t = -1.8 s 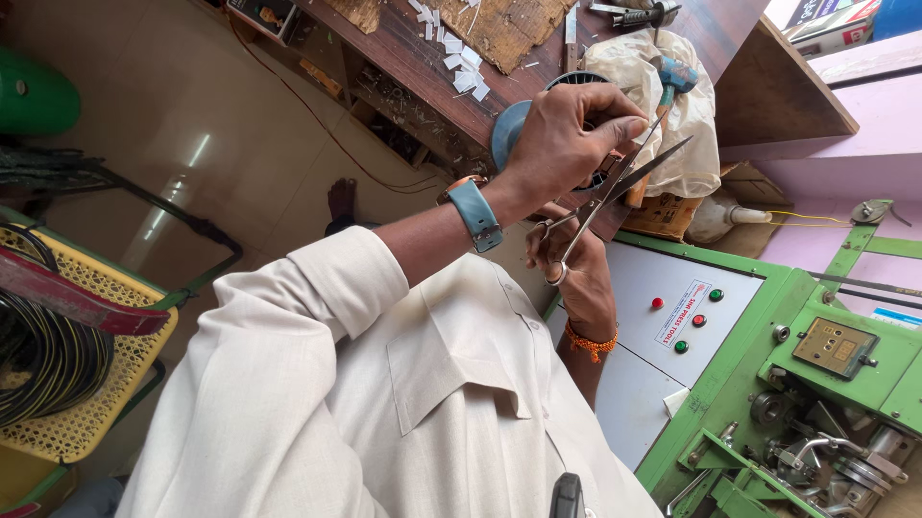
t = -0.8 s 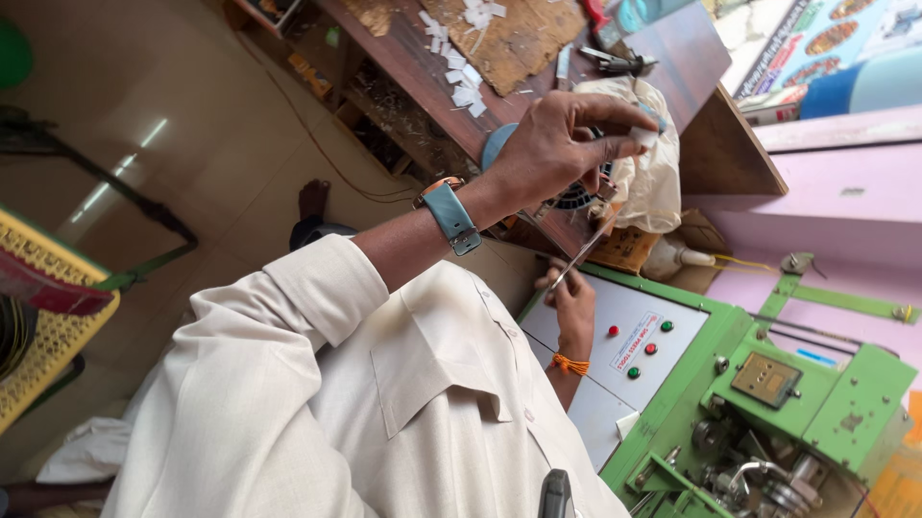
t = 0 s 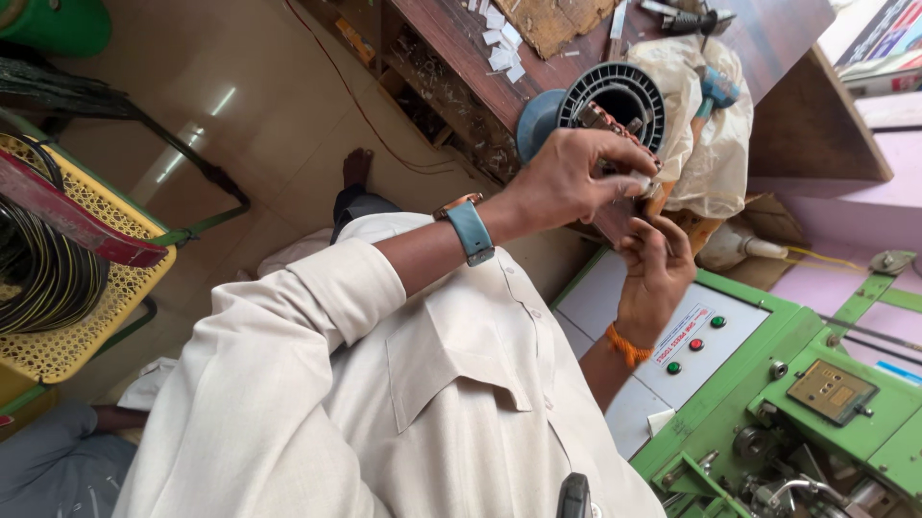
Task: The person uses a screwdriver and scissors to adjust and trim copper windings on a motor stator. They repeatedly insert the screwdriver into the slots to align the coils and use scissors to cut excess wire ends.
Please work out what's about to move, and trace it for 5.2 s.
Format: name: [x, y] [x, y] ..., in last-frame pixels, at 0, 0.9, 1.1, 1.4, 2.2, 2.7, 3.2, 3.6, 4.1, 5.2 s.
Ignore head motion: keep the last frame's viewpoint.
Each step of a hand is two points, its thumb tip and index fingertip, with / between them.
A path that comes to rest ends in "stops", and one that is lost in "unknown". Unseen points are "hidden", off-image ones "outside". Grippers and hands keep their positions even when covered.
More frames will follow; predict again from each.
small white insulation paper piece: [640, 183] [618, 243] [661, 253] [674, 266] [627, 153] [614, 150] [666, 192] [658, 190] [650, 126] [648, 133]
copper-wound motor stator: [612, 127] [612, 127] [612, 127] [635, 151] [645, 116] [643, 117] [642, 125] [637, 130] [644, 128] [646, 124]
left hand: [646, 184]/[658, 165] [618, 248]/[623, 243] [623, 233]/[627, 224] [595, 165]/[665, 145] [625, 136]/[680, 62] [615, 131]/[644, 113] [633, 134]/[657, 104] [641, 119]/[649, 97] [617, 133]/[651, 92] [637, 133]/[649, 98]
right hand: [650, 228]/[652, 212] [615, 240]/[627, 238] [668, 264]/[672, 256] [674, 276]/[680, 262] [628, 155]/[634, 160] [620, 149]/[628, 154] [672, 187]/[673, 188] [661, 193]/[669, 188] [651, 133]/[661, 132] [648, 140]/[659, 138]

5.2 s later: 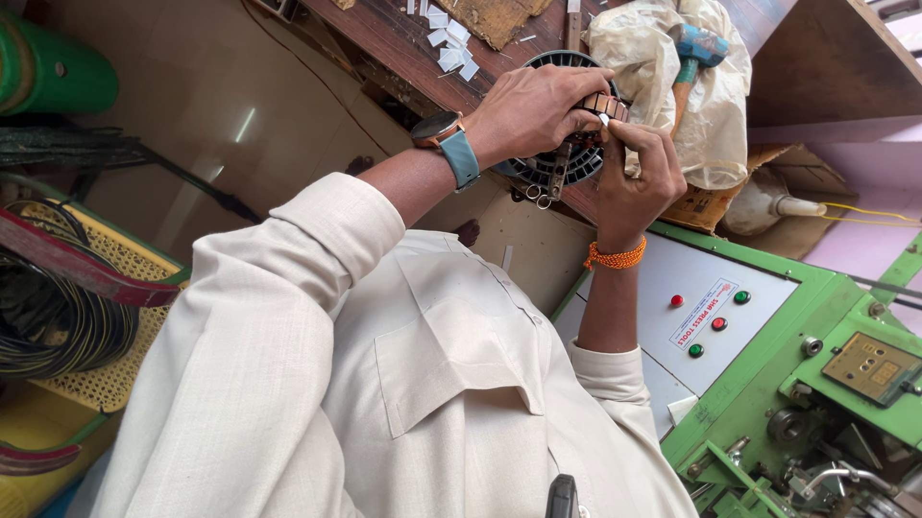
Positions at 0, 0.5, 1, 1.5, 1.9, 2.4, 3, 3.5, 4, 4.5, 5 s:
copper-wound motor stator: [589, 115] [590, 115] [591, 115] [570, 148] [570, 148] [572, 142] [574, 144] [573, 113] stops
green-handled screwdriver: [612, 144] [612, 144] [612, 144] [612, 144] [612, 144] [612, 144] [609, 149] [614, 145] [633, 176] stops
left hand: [597, 119]/[607, 78] [597, 118]/[606, 91] [589, 138]/[603, 105] [571, 188]/[576, 145] [574, 183]/[593, 145] [567, 169]/[585, 135] [563, 161]/[584, 134] [577, 119]/[590, 81] [578, 103]/[591, 78] [583, 112]/[605, 69] [585, 118]/[605, 82]
right hand: [606, 126]/[616, 123] [602, 127]/[611, 119] [599, 130]/[617, 120] [569, 182]/[600, 150] [587, 180]/[605, 156] [619, 213]/[613, 205] [617, 139]/[601, 117] [606, 130]/[620, 113] [605, 164]/[620, 143] stops

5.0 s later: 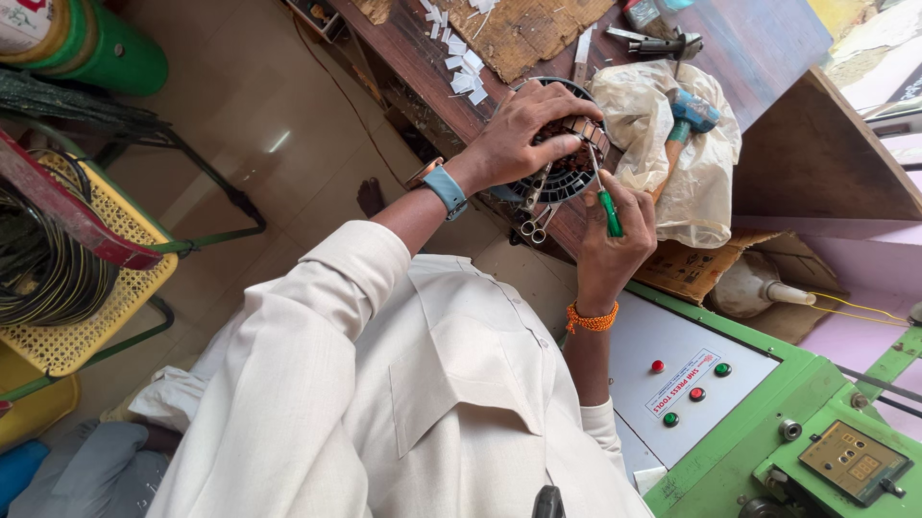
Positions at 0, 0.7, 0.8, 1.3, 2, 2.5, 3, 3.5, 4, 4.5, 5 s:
copper-wound motor stator: [571, 141] [559, 149] [561, 148] [569, 147] [571, 154] stops
green-handled screwdriver: [604, 194] [589, 188] [589, 191] [596, 170] [610, 179] [553, 186] [548, 197] [536, 187] [585, 165] [609, 147] [573, 186]
left hand: [575, 146]/[596, 115] [549, 152]/[584, 124] [551, 157]/[582, 128] [570, 158]/[588, 121] [576, 157]/[597, 119] [579, 158]/[595, 129] [580, 166]/[596, 134] [577, 166]/[595, 140] [579, 166]/[596, 142] [575, 169]/[593, 145] [573, 163]/[595, 138]
right hand: [588, 194]/[606, 172] [570, 191]/[584, 160] [568, 197]/[580, 165] [586, 191]/[593, 160] [624, 186]/[635, 157] [579, 204]/[596, 179] [581, 211]/[599, 186] [576, 210]/[589, 177] [613, 186]/[614, 163] [626, 156]/[627, 143] [600, 206]/[607, 189]

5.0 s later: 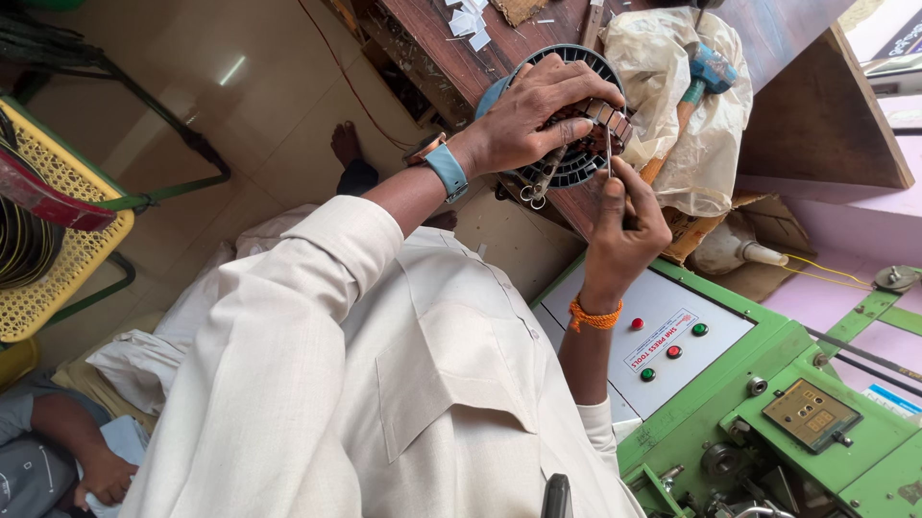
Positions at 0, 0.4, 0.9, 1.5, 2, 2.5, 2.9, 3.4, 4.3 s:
copper-wound motor stator: [591, 125] [593, 124] [592, 128] [591, 132] [597, 129] [593, 133] [589, 133] [593, 136] [579, 166]
green-handled screwdriver: [612, 178] [613, 176] [612, 181] [606, 182] [602, 173] [639, 160] [648, 153] [644, 183] [613, 216]
left hand: [588, 131]/[615, 103] [597, 129]/[621, 97] [595, 137]/[620, 101] [596, 141]/[619, 108] [600, 135]/[623, 103] [602, 151]/[622, 114] [598, 155]/[621, 118] [601, 151]/[622, 112] [568, 177]/[602, 151]
right hand: [613, 180]/[620, 160] [607, 176]/[620, 157] [605, 184]/[614, 168] [598, 185]/[611, 168] [596, 175]/[610, 150] [638, 157]/[647, 149] [657, 152]/[654, 142] [670, 181]/[652, 163] [616, 223]/[618, 207]

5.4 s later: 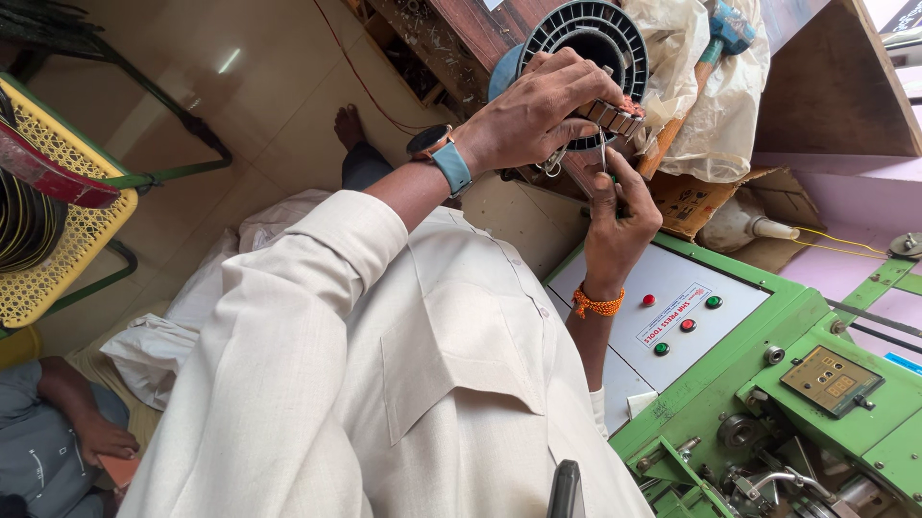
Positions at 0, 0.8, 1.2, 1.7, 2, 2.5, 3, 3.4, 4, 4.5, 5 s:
copper-wound motor stator: [598, 115] [597, 113] [599, 112] [592, 123] [600, 115] [611, 68] [607, 90] [613, 91] [610, 82] [606, 86] [603, 92]
green-handled screwdriver: [606, 173] [607, 178] [595, 166] [663, 217] [631, 192] [624, 138] [620, 138] [620, 138] [620, 138] [621, 143] [622, 230]
left hand: [595, 137]/[621, 102] [588, 138]/[611, 96] [581, 141]/[611, 99] [578, 148]/[613, 95] [583, 130]/[605, 91] [602, 86]/[622, 45] [594, 111]/[637, 66] [610, 115]/[641, 79] [573, 108]/[625, 54] [601, 98]/[623, 68] [592, 80]/[620, 81]
right hand: [598, 174]/[613, 151] [577, 180]/[602, 147] [571, 175]/[596, 149] [673, 221]/[704, 201] [629, 196]/[645, 182] [612, 125]/[629, 111] [608, 188]/[609, 175] [558, 237]/[558, 226] [590, 205]/[591, 194] [615, 134]/[633, 125] [650, 241]/[634, 224]

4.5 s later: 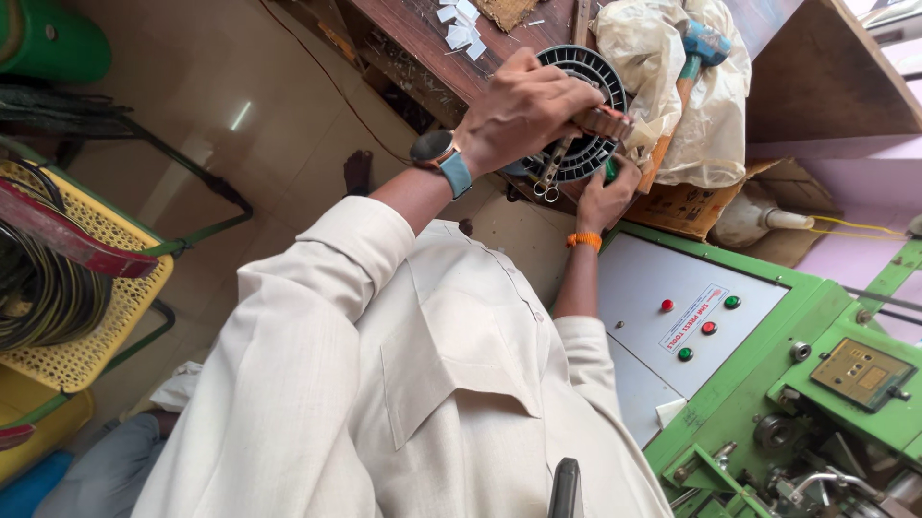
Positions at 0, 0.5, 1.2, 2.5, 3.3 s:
green-handled screwdriver: [609, 168] [625, 244] [660, 253] [655, 61] [637, 80]
left hand: [585, 129]/[601, 100] [574, 112]/[601, 111] [591, 142]/[583, 76] [602, 97]/[613, 66] [603, 94]/[613, 63]
right hand: [607, 153]/[624, 142] [658, 248]/[640, 233] [682, 250]/[674, 239] [655, 74]/[749, 29] [646, 88]/[708, 58]

